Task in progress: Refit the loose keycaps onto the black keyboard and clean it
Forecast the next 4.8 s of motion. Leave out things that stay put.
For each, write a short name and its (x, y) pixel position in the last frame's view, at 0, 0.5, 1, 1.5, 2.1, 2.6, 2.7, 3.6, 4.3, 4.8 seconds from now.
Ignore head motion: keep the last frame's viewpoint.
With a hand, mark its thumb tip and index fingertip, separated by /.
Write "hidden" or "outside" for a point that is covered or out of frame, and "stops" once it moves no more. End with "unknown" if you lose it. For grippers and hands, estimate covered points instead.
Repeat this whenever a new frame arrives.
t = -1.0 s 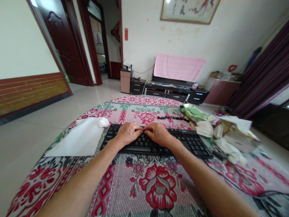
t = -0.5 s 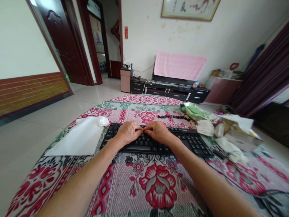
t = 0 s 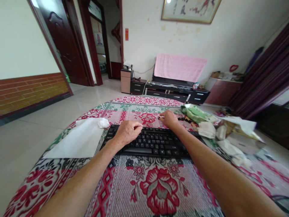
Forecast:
black keycap: (159, 118) (151, 120) (145, 126) (145, 127) (146, 127) (147, 127) (147, 126) (148, 129) stops
left hand: (141, 127)/(144, 129) (144, 125)/(145, 123) (146, 130)/(147, 124) (145, 130)/(147, 125) (145, 128)/(145, 128) (146, 128)/(145, 132) (146, 127)/(145, 131) (145, 130)/(147, 131) (149, 132)/(149, 132) (148, 132)/(148, 133)
right hand: (161, 117)/(160, 116) (154, 120)/(151, 119) (149, 130)/(145, 125) (149, 131)/(146, 126) (148, 129)/(146, 128) (148, 127)/(147, 125) (147, 129)/(146, 125) (153, 133)/(148, 135) stops

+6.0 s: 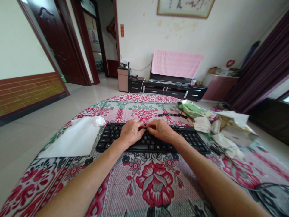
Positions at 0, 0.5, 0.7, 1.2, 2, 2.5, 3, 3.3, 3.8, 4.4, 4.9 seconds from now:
black keycap: (160, 115) (160, 115) (160, 115) (160, 115) (160, 115) (160, 115) (160, 115) (160, 115) (160, 115) (160, 114) (150, 122)
left hand: (144, 130)/(145, 129) (144, 125)/(145, 128) (143, 124)/(144, 128) (140, 120)/(139, 125) (143, 127)/(144, 129) (144, 127)/(144, 129) (143, 127)/(144, 129) (143, 126)/(143, 129) (143, 126)/(142, 129) (142, 122)/(143, 125) (147, 122)/(148, 122)
right hand: (149, 129)/(146, 131) (148, 127)/(146, 128) (149, 129)/(145, 128) (149, 129)/(146, 130) (148, 130)/(146, 132) (149, 128)/(149, 133) (148, 127)/(150, 132) (148, 128)/(153, 132) (149, 126)/(150, 130) (159, 116)/(158, 115) (153, 124)/(148, 120)

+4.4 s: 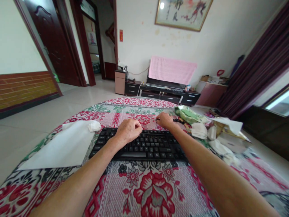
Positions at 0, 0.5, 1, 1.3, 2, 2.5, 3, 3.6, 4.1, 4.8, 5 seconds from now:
black keycap: (158, 119) (148, 127) (149, 129) (148, 129) (148, 133) (148, 133) (148, 134) hidden hidden hidden hidden
black keycap: (160, 120) (160, 120) (160, 120) (160, 120) (160, 120) (160, 120) (160, 120) (160, 120) (159, 123) (150, 132) (149, 132)
left hand: (140, 128)/(141, 131) (146, 128)/(147, 128) (146, 128)/(146, 132) (147, 129)/(147, 133) (146, 133)/(148, 135) (145, 134)/(148, 135) (146, 136)/(148, 137) (146, 131)/(149, 133) stops
right hand: (157, 121)/(156, 120) (152, 130)/(146, 126) (153, 132)/(146, 131) (152, 133)/(147, 132) (151, 136)/(147, 137) (151, 136)/(148, 138) (151, 136)/(148, 139) (163, 121)/(158, 118) (160, 124)/(157, 123) (156, 136)/(150, 134) (157, 137)/(150, 134)

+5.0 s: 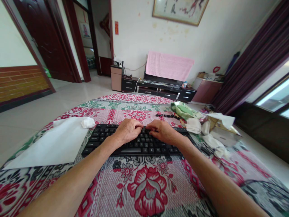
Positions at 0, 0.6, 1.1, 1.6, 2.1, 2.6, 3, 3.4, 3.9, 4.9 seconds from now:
black keycap: (158, 115) (158, 115) (158, 115) (158, 115) (158, 115) (158, 115) (158, 115) (158, 115) (158, 115) (157, 126)
left hand: (140, 128)/(143, 129) (143, 130)/(144, 130) (142, 126)/(137, 134) (143, 125)/(137, 133) (141, 125)/(142, 129) (142, 128)/(143, 132) (143, 130)/(144, 133) (142, 127)/(143, 128) (140, 126)/(141, 128) (145, 126)/(146, 128)
right hand: (152, 132)/(146, 130) (150, 130)/(143, 126) (147, 129)/(143, 127) (145, 129)/(143, 127) (151, 130)/(146, 130) (150, 132)/(146, 131) (149, 132)/(145, 132) (154, 126)/(149, 131) (160, 116)/(156, 113) (159, 128)/(155, 126)

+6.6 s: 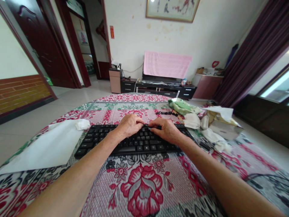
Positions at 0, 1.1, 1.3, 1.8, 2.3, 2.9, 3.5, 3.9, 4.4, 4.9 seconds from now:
wide black keycap: (158, 113) (158, 113) (158, 113) (158, 113) (156, 112) (156, 120) (153, 122) (153, 123) (155, 125) (152, 125)
left hand: (142, 124)/(145, 126) (146, 128)/(146, 129) (146, 127)/(146, 129) (145, 125)/(145, 128) (143, 122)/(144, 125) (147, 123)/(148, 126) (149, 125)/(151, 122) (150, 127)/(152, 122) (146, 123)/(148, 119) (147, 126)/(150, 125)
right hand: (153, 129)/(148, 127) (151, 129)/(147, 130) (151, 129)/(147, 130) (159, 113)/(156, 114) (157, 112)/(155, 113) (156, 120)/(156, 118) (155, 126)/(152, 122) (157, 126)/(154, 124) (159, 126)/(155, 125) (157, 130)/(153, 129)

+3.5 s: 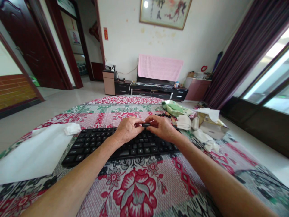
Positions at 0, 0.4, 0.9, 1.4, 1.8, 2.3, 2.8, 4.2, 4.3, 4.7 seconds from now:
left hand: (143, 128)/(144, 125) (143, 129)/(145, 125) (140, 126)/(142, 122) (141, 128)/(144, 128) (143, 131)/(146, 132) (143, 130)/(146, 132) (144, 131)/(146, 133) (141, 131)/(143, 127) (144, 129)/(144, 128) (154, 134)/(148, 128)
right hand: (149, 128)/(146, 124) (151, 128)/(147, 126) (153, 128)/(149, 127) (151, 132)/(147, 132) (151, 132)/(146, 132) (151, 132)/(147, 132) (152, 132)/(146, 133) (162, 126)/(162, 130) (163, 123)/(162, 127) (161, 118)/(158, 118)

